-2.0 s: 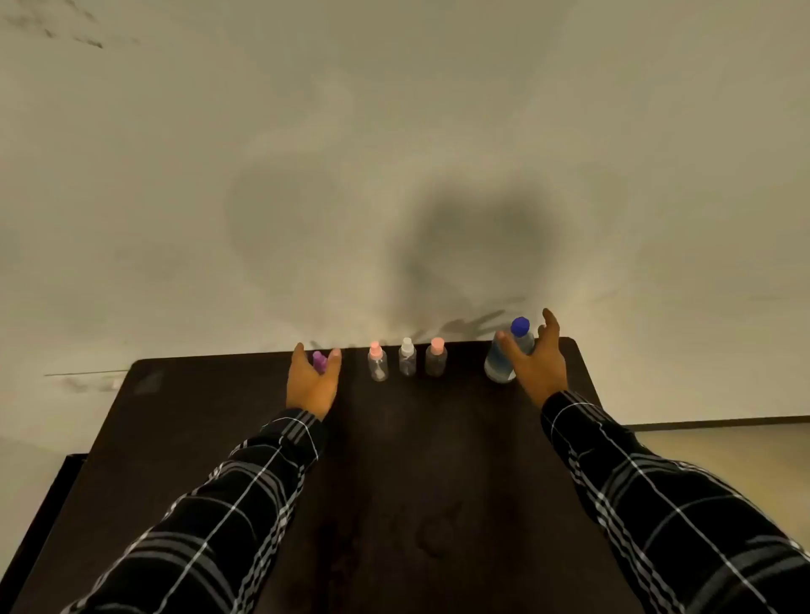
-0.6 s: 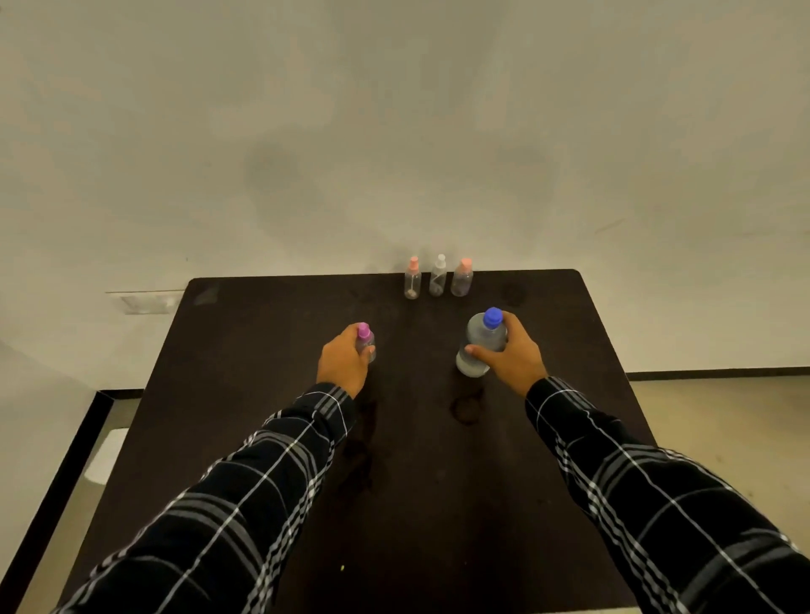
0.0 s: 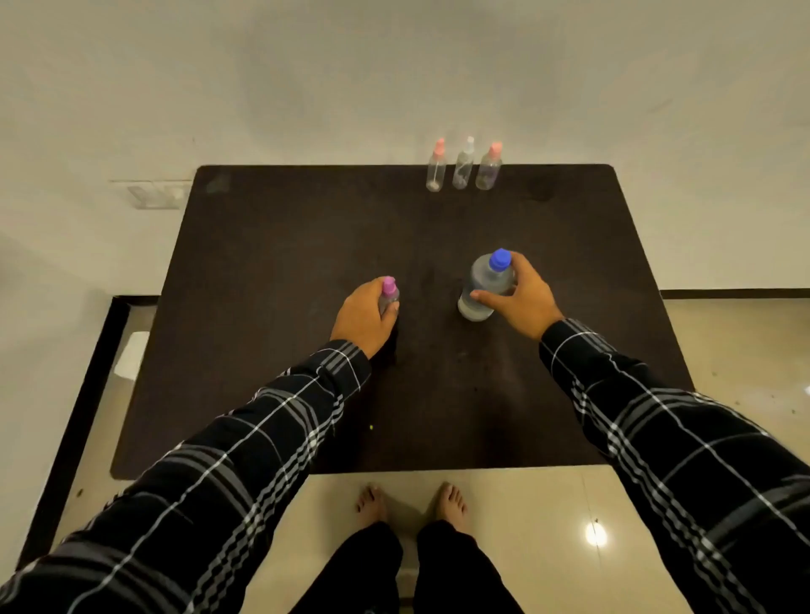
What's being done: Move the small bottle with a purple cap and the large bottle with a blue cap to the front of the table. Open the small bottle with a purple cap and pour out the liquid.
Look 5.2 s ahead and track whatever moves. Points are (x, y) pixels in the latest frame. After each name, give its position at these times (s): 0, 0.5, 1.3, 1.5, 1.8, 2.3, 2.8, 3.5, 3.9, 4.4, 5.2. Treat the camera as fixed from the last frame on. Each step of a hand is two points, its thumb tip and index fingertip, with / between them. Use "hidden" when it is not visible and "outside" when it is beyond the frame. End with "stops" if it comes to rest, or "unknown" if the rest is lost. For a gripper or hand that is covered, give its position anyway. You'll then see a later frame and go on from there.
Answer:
small clear bottle: (387, 305) (395, 322) (400, 323) (401, 322) (403, 329) (397, 343) (395, 354) (396, 361) stops
purple spray cap: (389, 286) (395, 299) (400, 300) (402, 301) (402, 307) (396, 321) (394, 332) (395, 346) stops
large clear bottle with blue label: (486, 289) (487, 292) (494, 310) (494, 311) (495, 319) (493, 340) stops
blue bottle cap: (501, 260) (498, 258) (509, 276) (509, 275) (509, 284) (509, 308) (505, 310) stops
left hand: (393, 304)/(388, 282) (401, 319)/(398, 303) (406, 321)/(403, 307) (407, 321)/(404, 308) (409, 329)/(405, 317) (402, 342)/(399, 329) (402, 353)/(397, 341) (400, 363)/(400, 345) (401, 361)/(401, 344) (400, 364)/(404, 347) (399, 366)/(399, 341)
right hand: (473, 295)/(492, 259) (475, 299)/(490, 256) (484, 318)/(495, 273) (483, 317)/(497, 271) (481, 327)/(497, 282) (481, 351)/(497, 307) (480, 354)/(496, 306) (389, 358)/(398, 342) (395, 352)/(391, 326) (391, 355)/(393, 341) (392, 363)/(396, 335)

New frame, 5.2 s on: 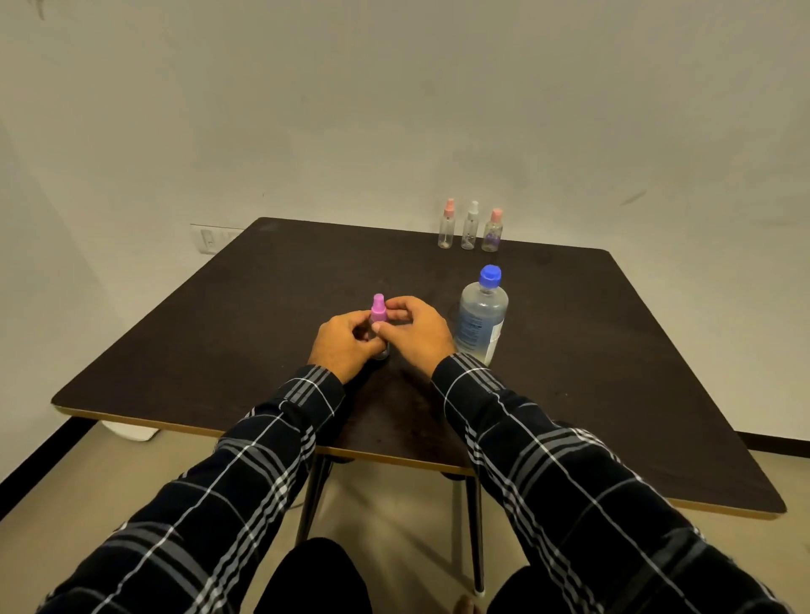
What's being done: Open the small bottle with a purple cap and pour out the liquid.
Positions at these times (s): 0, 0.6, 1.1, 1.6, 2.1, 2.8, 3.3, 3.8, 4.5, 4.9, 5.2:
purple spray cap: (378, 306) (380, 307) (379, 306) (378, 304) (379, 303) (376, 307) (381, 311) (377, 301) (377, 303) (384, 291) (416, 287)
right hand: (374, 326)/(383, 305) (371, 325)/(385, 310) (371, 321)/(390, 305) (370, 318)/(388, 308) (378, 313)/(382, 309) (376, 317)/(381, 313) (379, 323)/(382, 316) (377, 314)/(381, 306) (375, 320)/(377, 299) (382, 304)/(384, 292) (412, 296)/(420, 281)

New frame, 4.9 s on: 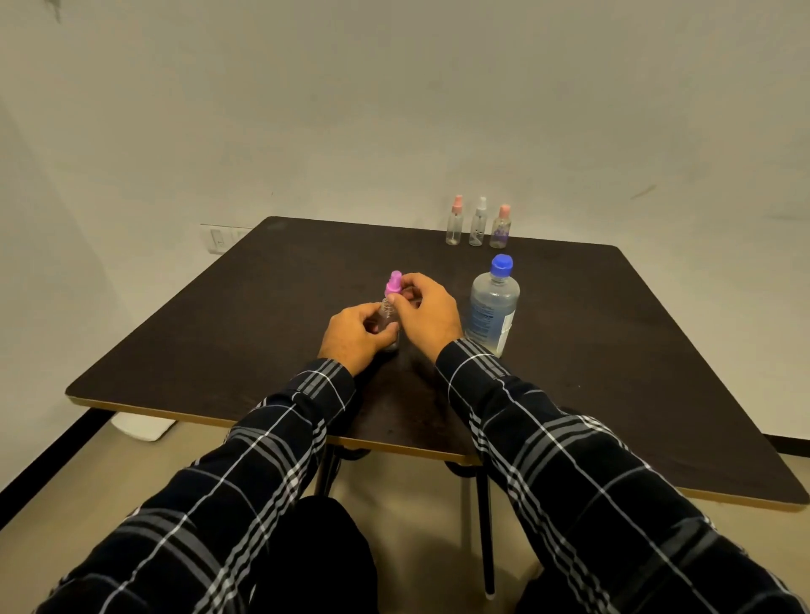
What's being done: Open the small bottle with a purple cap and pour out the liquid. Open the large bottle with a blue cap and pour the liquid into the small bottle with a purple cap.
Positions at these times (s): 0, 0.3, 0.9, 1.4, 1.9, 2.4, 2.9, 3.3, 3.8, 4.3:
purple spray cap: (395, 282) (428, 275) (418, 359) stops
large clear bottle with blue label: (492, 311) (492, 311) (492, 311) (492, 311) (489, 312) (488, 315) (492, 314) (494, 310) (491, 316) (473, 298)
blue bottle cap: (501, 265) (501, 265) (501, 265) (501, 265) (502, 265) (502, 263) (532, 327) hidden hidden hidden
left hand: (396, 326)/(393, 309) (394, 323)/(389, 304) (395, 325)/(390, 313) (405, 329)/(393, 302) (505, 327)/(476, 288) (502, 327)/(476, 290) (505, 329)/(475, 288) (504, 336)/(465, 291) (391, 325)/(351, 296) (401, 321)/(385, 303)
right hand: (393, 295)/(394, 284) (424, 285)/(432, 269) (438, 348)/(423, 331) (525, 284)/(531, 276) (486, 272)/(510, 265) (496, 262)/(499, 252) (529, 324)/(533, 317) (522, 337)/(524, 294) (464, 317)/(505, 285) (451, 313)/(476, 271)

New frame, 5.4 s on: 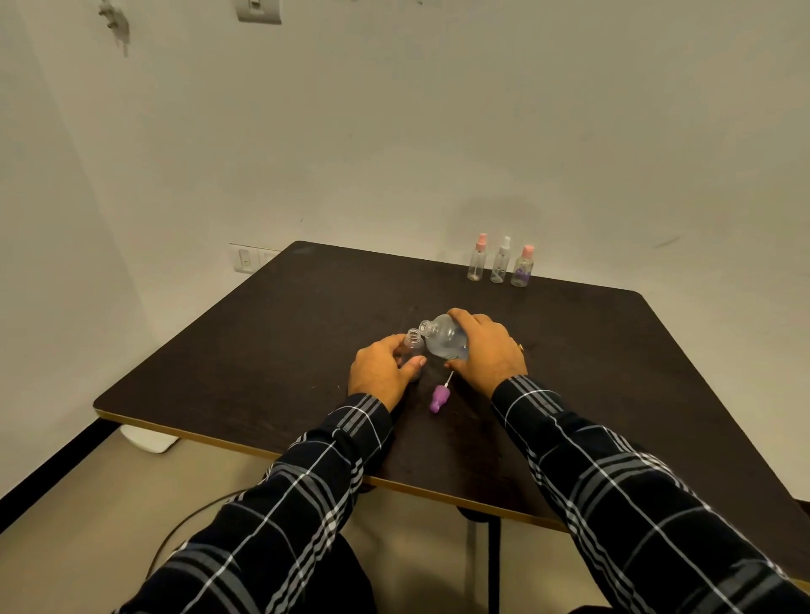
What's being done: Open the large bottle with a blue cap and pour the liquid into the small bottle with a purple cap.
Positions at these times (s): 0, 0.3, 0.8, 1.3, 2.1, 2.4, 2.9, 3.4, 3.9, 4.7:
right hand: (444, 362)/(450, 314) (444, 362)/(450, 313) (447, 360)/(449, 307) (451, 355)/(449, 304) (452, 356)/(449, 302) (453, 355)/(448, 302) stops

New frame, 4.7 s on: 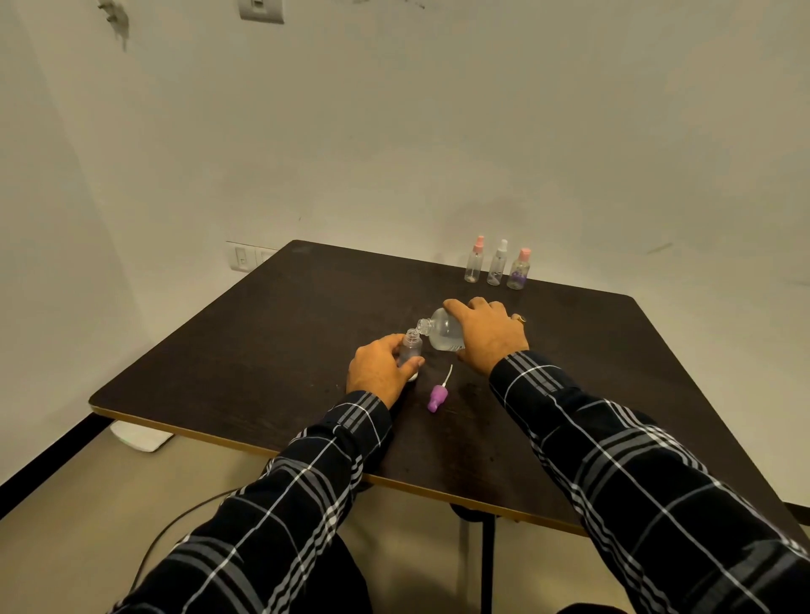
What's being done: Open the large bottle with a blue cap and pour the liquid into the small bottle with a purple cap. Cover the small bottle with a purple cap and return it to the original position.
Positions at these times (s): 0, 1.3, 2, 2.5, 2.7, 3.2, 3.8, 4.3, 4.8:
purple spray cap: (437, 398) (437, 398) (437, 398) (437, 398) (437, 398) (437, 398) (438, 393) (471, 344) (458, 320)
large clear bottle with blue label: (453, 330) (455, 331) (455, 334) (497, 336) (506, 340) (514, 342) stops
right hand: (456, 352)/(447, 301) (458, 353)/(448, 302) (446, 361)/(451, 309) (473, 344)/(504, 310) (483, 341)/(517, 313) (491, 332)/(560, 312) (425, 402)/(434, 370) (473, 342)/(466, 335) (459, 316)/(452, 315)

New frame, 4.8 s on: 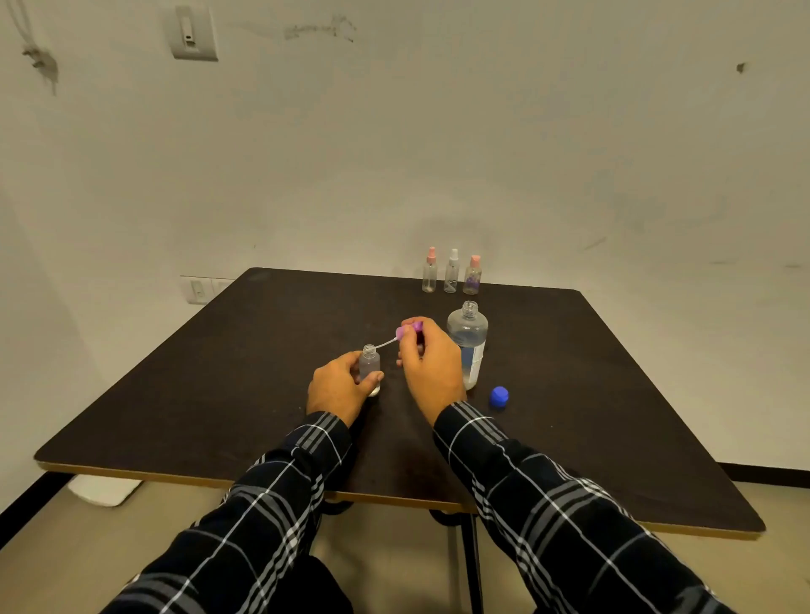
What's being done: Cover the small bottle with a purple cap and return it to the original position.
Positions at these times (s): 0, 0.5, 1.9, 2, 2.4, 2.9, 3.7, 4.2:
small clear bottle: (370, 371) (370, 371) (368, 373) (369, 373) (369, 373) (374, 369) (400, 293) (406, 275)
purple spray cap: (408, 330) (375, 336) (368, 344) (369, 344) (369, 344) (373, 342) (400, 272) (406, 256)
large clear bottle with blue label: (466, 346) (466, 346) (466, 346) (466, 346) (466, 346) (466, 346) (466, 328) (463, 325)
left hand: (379, 372)/(361, 351) (376, 374)/(362, 354) (373, 375)/(365, 356) (374, 372)/(364, 360) (373, 376)/(365, 355) (382, 370)/(369, 346) (409, 293)/(399, 286) (415, 278)/(403, 271)
right hand: (408, 327)/(402, 326) (369, 336)/(369, 337) (361, 352)/(372, 350) (354, 351)/(379, 349) (363, 354)/(366, 342) (440, 357)/(495, 339) (453, 347)/(471, 328) (449, 342)/(475, 320)

